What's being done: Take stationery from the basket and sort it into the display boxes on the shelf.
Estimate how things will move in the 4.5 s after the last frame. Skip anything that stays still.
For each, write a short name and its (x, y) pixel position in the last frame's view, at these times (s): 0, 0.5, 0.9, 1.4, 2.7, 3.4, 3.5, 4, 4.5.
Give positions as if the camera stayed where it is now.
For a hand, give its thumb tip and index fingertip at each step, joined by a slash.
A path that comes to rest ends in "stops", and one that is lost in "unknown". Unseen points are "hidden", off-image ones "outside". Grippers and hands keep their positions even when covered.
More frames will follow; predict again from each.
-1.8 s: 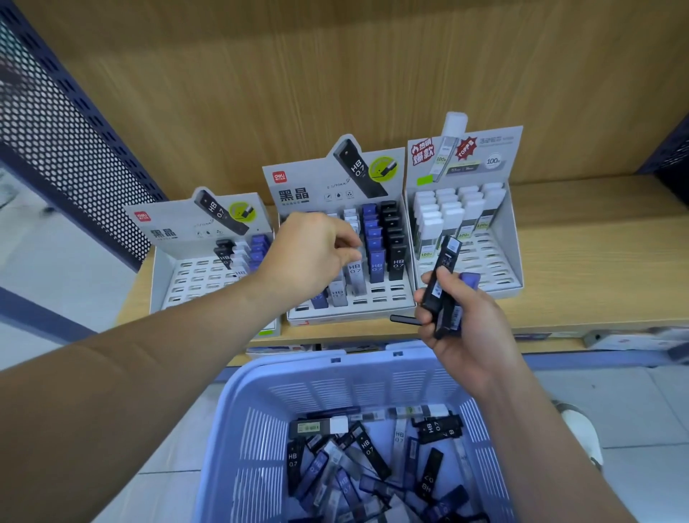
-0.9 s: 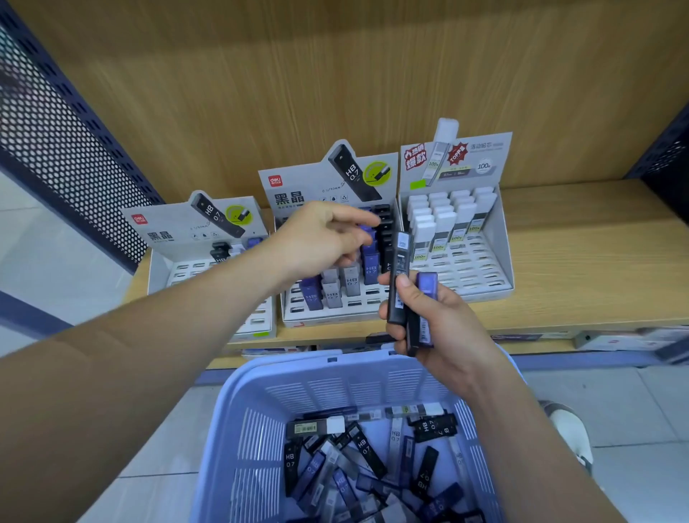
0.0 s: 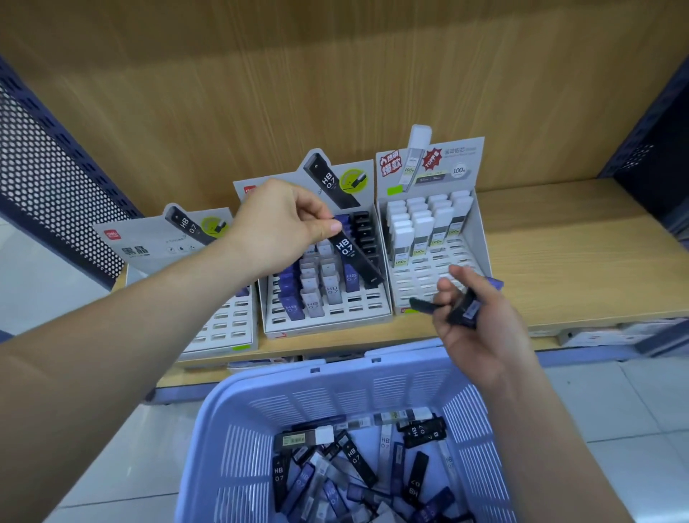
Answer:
black HB lead case: (356, 259) (384, 275) (384, 285) hidden hidden (264, 274) stops
black HB lead case: (426, 307) (433, 294) (430, 298) (412, 291) (303, 299) (190, 278) stops
black HB lead case: (464, 308) (464, 306) (461, 312) (449, 307) (341, 350) (276, 280) (264, 266) (256, 269) (254, 286)
purple lead case: (484, 291) (487, 302) (484, 307) (468, 301) (338, 284) (303, 264) (296, 265) (284, 276) (279, 289)
left hand: (342, 223)/(333, 227) (380, 250)/(371, 242) (384, 259)/(377, 256) (416, 261)/(420, 267) (301, 258)/(303, 261) (183, 260)/(188, 253) (182, 265)/(189, 257) stops
right hand: (453, 268)/(443, 271) (450, 284)/(451, 263) (448, 288)/(451, 267) (438, 279)/(437, 252) (301, 265)/(292, 281) (265, 275)/(253, 235) (257, 263)/(242, 235) (253, 260)/(236, 263) (251, 279)/(234, 289)

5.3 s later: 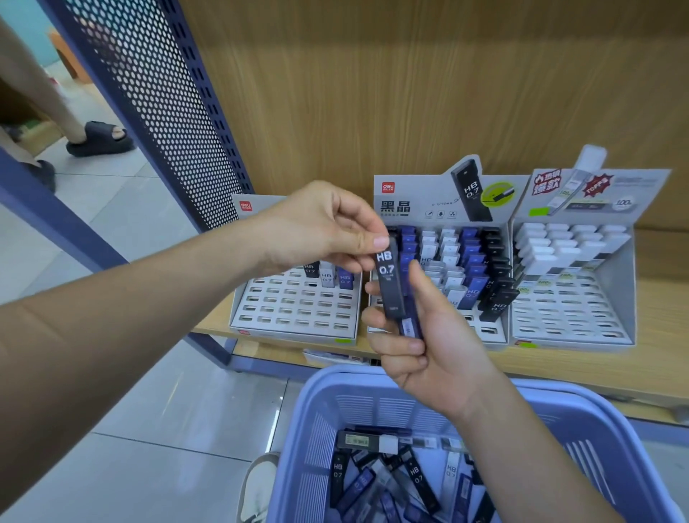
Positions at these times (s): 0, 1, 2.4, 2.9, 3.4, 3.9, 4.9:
black HB lead case: (390, 278) (309, 275) stops
purple lead case: (409, 307) (400, 312) (330, 270) (344, 284) (348, 285) (348, 285) (353, 292)
left hand: (387, 247)/(387, 245) (303, 267)/(305, 263) (324, 259)/(325, 253) (341, 267)/(346, 257) (350, 269)/(354, 262) (345, 274)/(350, 266) (408, 492)/(383, 473)
right hand: (403, 262)/(370, 288) (398, 295)/(368, 290) (432, 310)/(414, 311) (445, 307)/(439, 296) (441, 301)/(437, 295) (450, 301)/(441, 291) (478, 502)/(493, 454)

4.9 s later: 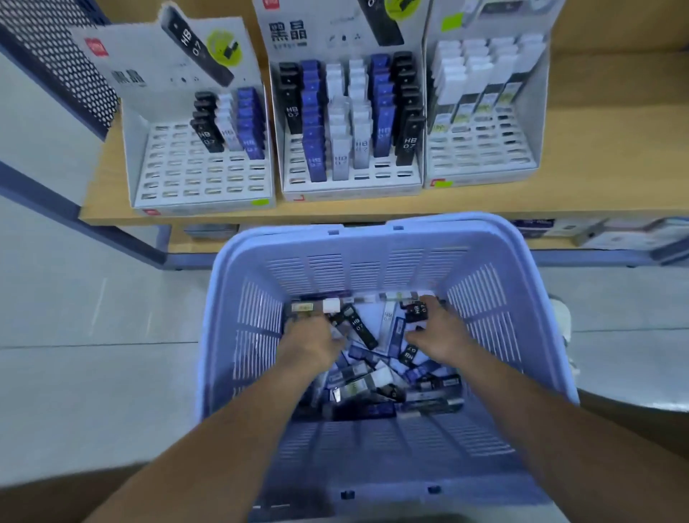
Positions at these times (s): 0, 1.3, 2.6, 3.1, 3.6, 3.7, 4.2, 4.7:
clear HB lead case: hidden (328, 298) (358, 190) (429, 137) (393, 137) (384, 120) (373, 96) (263, 62)
purple lead case: hidden hidden (376, 274) (333, 183) (295, 239) (297, 227) (305, 185) (343, 70)
clear HB lead case: hidden (365, 354) (446, 214) (509, 182) (482, 172) (485, 164) (362, 205) (409, 88)
white-capped lead case with yellow label: hidden (361, 303) (467, 195) (542, 161) (509, 151) (509, 148) (387, 194) (435, 69)
left hand: (344, 333)/(324, 325) (348, 306)/(349, 313) (341, 143)/(406, 148) (421, 141)/(431, 104) (311, 46)/(349, 105) (282, 36)/(326, 85) (253, 62)/(303, 75) (229, 12)/(225, 14)
right hand: (405, 332)/(421, 296) (367, 324)/(364, 318) (398, 222)/(397, 227) (454, 178)/(447, 190) (432, 171)/(404, 182) (438, 157)/(395, 176) (295, 230)/(315, 232) (339, 117)/(353, 117)

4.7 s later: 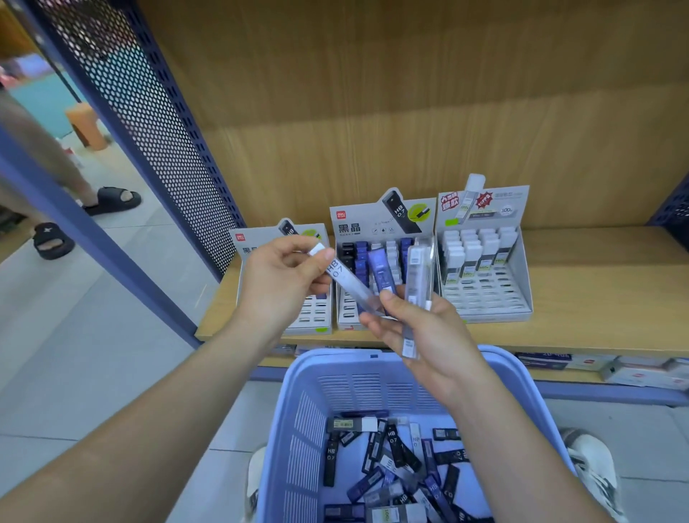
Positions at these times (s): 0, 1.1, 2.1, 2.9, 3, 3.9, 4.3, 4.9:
clear HB lead case: (347, 279) (394, 295) (396, 302) stops
purple lead case: (382, 274) (457, 278) (429, 282) (308, 265) (313, 276) (318, 293) stops
clear HB lead case: (416, 283) (486, 287) (459, 286) (384, 280) (379, 281) (374, 294) (372, 293) (381, 273)
white-capped lead case with yellow label: (428, 275) (496, 287) (474, 280) (399, 275) (394, 272) (391, 281) (392, 278) (409, 272)
left hand: (330, 251)/(327, 249) (396, 284)/(396, 278) (420, 271)/(421, 265) (298, 252)/(297, 248) (306, 264)/(304, 260) (303, 287)/(312, 287) (362, 254)/(369, 258) (366, 254)/(369, 250)
right hand: (379, 295)/(387, 295) (451, 290)/(456, 289) (429, 296)/(436, 294) (377, 277)/(378, 275) (375, 278)/(371, 277) (372, 293)/(371, 289) (374, 291)/(369, 291) (395, 276)/(385, 288)

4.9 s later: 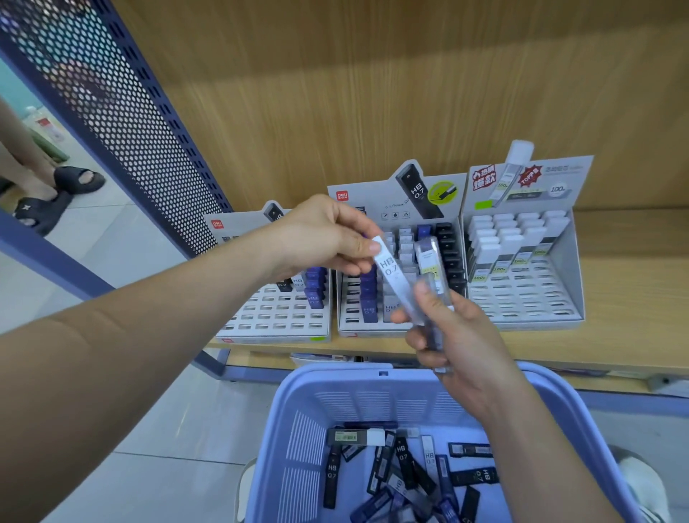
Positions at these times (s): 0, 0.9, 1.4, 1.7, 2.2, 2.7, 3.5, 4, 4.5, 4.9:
clear HB lead case: (396, 279) (344, 242) (283, 244) (305, 244) (340, 266) (344, 265) (350, 269) stops
clear HB lead case: (433, 324) (470, 296) (419, 234) (396, 240) (417, 248) (419, 256) (403, 267) (430, 244) (398, 229) (385, 231)
white-capped lead case with yellow label: (433, 276) (490, 261) (423, 199) (400, 207) (426, 218) (428, 225) (411, 241) (468, 224) (454, 217) (473, 218)
left hand: (375, 251)/(379, 245) (331, 207)/(336, 206) (277, 211)/(287, 210) (297, 220)/(304, 217) (339, 248)/(344, 243) (346, 247)/(353, 238) (390, 221)/(392, 219) (389, 232)/(385, 232) (402, 251)/(399, 264) (373, 198)/(373, 196)
right hand: (414, 283)/(400, 296) (475, 263)/(455, 286) (414, 216)/(396, 229) (388, 222)/(375, 231) (412, 232)/(398, 239) (415, 240)/(399, 253) (399, 265)/(386, 269) (446, 227)/(440, 244) (408, 247)/(411, 254) (467, 208)/(436, 245)

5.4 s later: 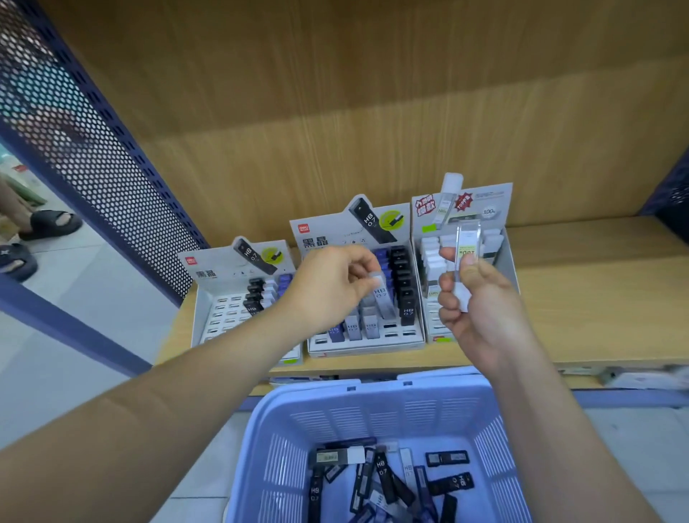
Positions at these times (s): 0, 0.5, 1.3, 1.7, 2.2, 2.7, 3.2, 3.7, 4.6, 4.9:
clear HB lead case: (382, 295) (388, 318) (392, 323) stops
white-capped lead case with yellow label: (467, 262) (458, 271) (440, 280) (448, 275) (459, 256) (474, 262) (475, 269) (472, 271) (479, 260) (479, 260)
left hand: (378, 280)/(380, 276) (389, 305)/(390, 297) (410, 266)/(420, 252) (412, 262)/(416, 268) (440, 227)/(449, 227) (482, 239)/(473, 245) (491, 242)/(476, 249) (482, 253)/(479, 244) outside/(360, 519) outside/(373, 496)
right hand: (462, 254)/(438, 251) (453, 266)/(432, 264) (425, 287)/(429, 274) (441, 264)/(431, 269) (488, 298)/(487, 301) (503, 321)/(508, 293) (502, 327)/(506, 306) (510, 329)/(507, 308) (402, 492)/(416, 457) (376, 504)/(392, 440)

